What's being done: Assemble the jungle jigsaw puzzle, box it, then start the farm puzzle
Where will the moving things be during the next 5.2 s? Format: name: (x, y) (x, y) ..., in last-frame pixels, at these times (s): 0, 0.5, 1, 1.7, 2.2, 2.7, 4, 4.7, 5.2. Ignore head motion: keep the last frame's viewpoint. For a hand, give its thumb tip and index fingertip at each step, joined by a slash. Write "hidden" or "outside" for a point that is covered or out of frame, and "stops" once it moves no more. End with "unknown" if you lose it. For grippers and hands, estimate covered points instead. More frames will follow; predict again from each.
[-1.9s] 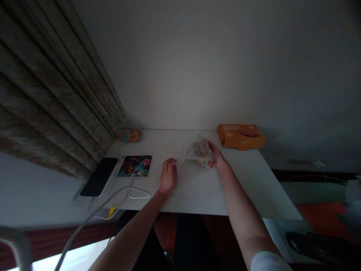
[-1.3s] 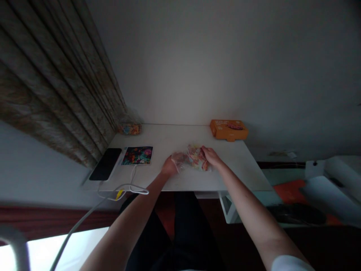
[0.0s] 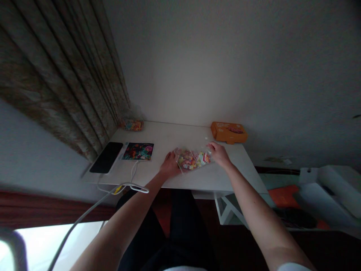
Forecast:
clear plastic bag: (195, 157) (199, 151) (211, 148) (212, 135) (158, 126) hidden (128, 120) stops
puzzle reference picture card: (138, 151) (138, 151) (138, 151) (138, 151) (138, 151) (138, 151) (138, 151) (141, 153) (155, 142)
left hand: (184, 170)/(182, 151) (186, 171)/(182, 151) (187, 170)/(183, 151) (194, 157)/(189, 146) (160, 132)/(157, 127) unknown
right hand: (209, 144)/(206, 147) (209, 139)/(207, 142) (214, 134)/(218, 140) (230, 139)/(225, 141) (203, 151)/(202, 152) (204, 153)/(203, 155) stops

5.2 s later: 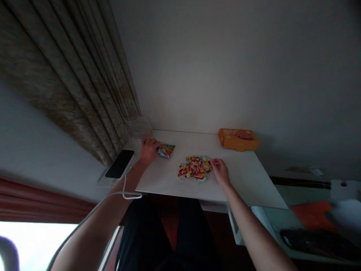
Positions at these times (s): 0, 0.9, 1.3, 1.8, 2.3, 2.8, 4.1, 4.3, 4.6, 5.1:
puzzle reference picture card: (162, 150) (177, 153) (181, 159) (178, 154) (163, 160) (150, 158) stops
pile of farm puzzle pieces: (195, 168) (195, 168) (195, 168) (195, 168) (195, 168) (195, 168) (190, 133) (190, 129) (189, 125) (188, 128)
left hand: (155, 149)/(160, 149) (163, 160)/(167, 157) (175, 159)/(175, 156) (170, 158)/(163, 152) (172, 165)/(171, 158) (159, 165)/(156, 159) (187, 144)/(185, 138) (187, 145)/(185, 137) (184, 141)/(183, 135) (186, 146)/(186, 139)
right hand: (212, 160)/(212, 161) (183, 157)/(183, 152) (190, 161)/(189, 156) (190, 160)/(192, 158) (174, 163)/(173, 158) (183, 161)/(181, 159) (189, 146)/(192, 136) (191, 146)/(194, 136) (195, 141)/(196, 138) (191, 146)/(194, 139)

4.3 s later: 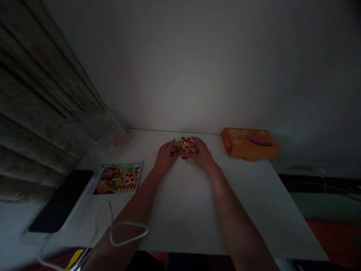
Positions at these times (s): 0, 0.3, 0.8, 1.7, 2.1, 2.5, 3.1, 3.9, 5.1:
left hand: (179, 153)/(176, 140) (176, 148)/(173, 138) (179, 154)/(178, 144) (168, 149)/(162, 141) (163, 148)/(159, 140) (158, 143)/(152, 136) (158, 145)/(158, 142) (158, 145)/(160, 141) (168, 149)/(170, 145)
right hand: (185, 154)/(190, 139) (192, 147)/(192, 142) (185, 155)/(190, 142) (191, 149)/(198, 141) (191, 148)/(196, 140) (194, 144)/(201, 136) (198, 146)/(198, 140) (193, 145)/(193, 140) (187, 153)/(187, 146)

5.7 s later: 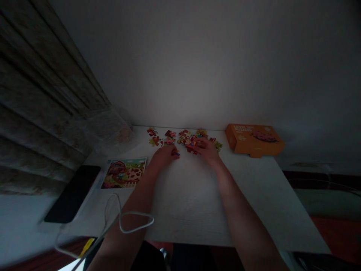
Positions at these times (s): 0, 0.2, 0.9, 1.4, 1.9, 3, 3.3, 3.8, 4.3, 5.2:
red jigsaw piece: (175, 155) (174, 159) (173, 163) (173, 164) (174, 165) (175, 168) stops
red jigsaw piece: (191, 149) (191, 152) (186, 163) (186, 164) (186, 165) (188, 168) stops
red and blue jigsaw piece: hidden hidden (212, 143) (212, 143) (212, 143) (212, 138) (203, 138) (183, 159) (183, 158) (188, 159)
left hand: (177, 157)/(176, 153) (176, 155)/(172, 156) (174, 158)/(171, 160) (173, 158)/(171, 160) (178, 160)/(173, 159) (177, 149)/(175, 153) (180, 158)/(176, 158) (181, 165)/(174, 162) (180, 165)/(172, 161) (188, 169)/(192, 160)
right hand: (191, 147)/(192, 142) (189, 149)/(191, 145) (183, 160)/(184, 159) (181, 162)/(181, 158) (181, 163)/(182, 160) (208, 137)/(209, 135) (199, 142)/(201, 136) (184, 156)/(180, 152) (186, 152)/(184, 150) (208, 146)/(211, 140)

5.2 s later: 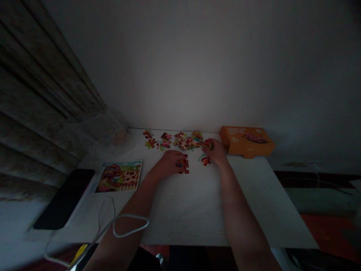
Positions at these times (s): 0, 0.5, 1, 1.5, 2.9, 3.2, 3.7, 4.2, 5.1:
left hand: (184, 170)/(188, 162) (190, 153)/(193, 144) (171, 144)/(170, 137) (170, 146)/(168, 137) (168, 147)/(170, 140) (162, 143)/(161, 140) (170, 147)/(172, 141) (170, 146)/(169, 141) (181, 156)/(187, 151)
right hand: (203, 147)/(206, 142) (196, 144)/(193, 140) (200, 142)/(199, 139) (196, 144)/(197, 139) (194, 145)/(194, 140) (197, 144)/(198, 139) (194, 144)/(191, 145) (203, 144)/(209, 138) (201, 144)/(203, 138)

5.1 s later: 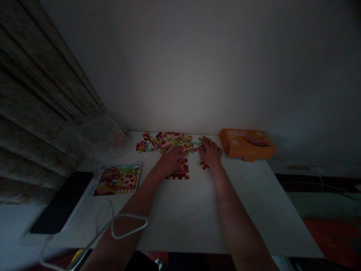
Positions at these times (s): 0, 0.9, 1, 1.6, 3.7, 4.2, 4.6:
red jigsaw piece: (171, 176) (171, 176) (171, 176) (171, 176) (159, 181) stops
red jigsaw piece: (183, 174) (183, 174) (183, 174) (183, 174) (172, 181) stops
red and blue jigsaw piece: (184, 163) (184, 163) (184, 163) (184, 163) (172, 170) stops
left hand: (181, 159)/(186, 154) (181, 161)/(183, 160) (181, 162)/(184, 160) (184, 168)/(186, 161) (175, 169)/(174, 166) (175, 170)/(174, 167) (175, 164)/(173, 165)
right hand: (201, 147)/(203, 140) (205, 141)/(211, 140) (204, 142)/(209, 136) (203, 141)/(209, 140) (200, 150)/(207, 146) (202, 146)/(208, 141) (209, 142)/(211, 142)

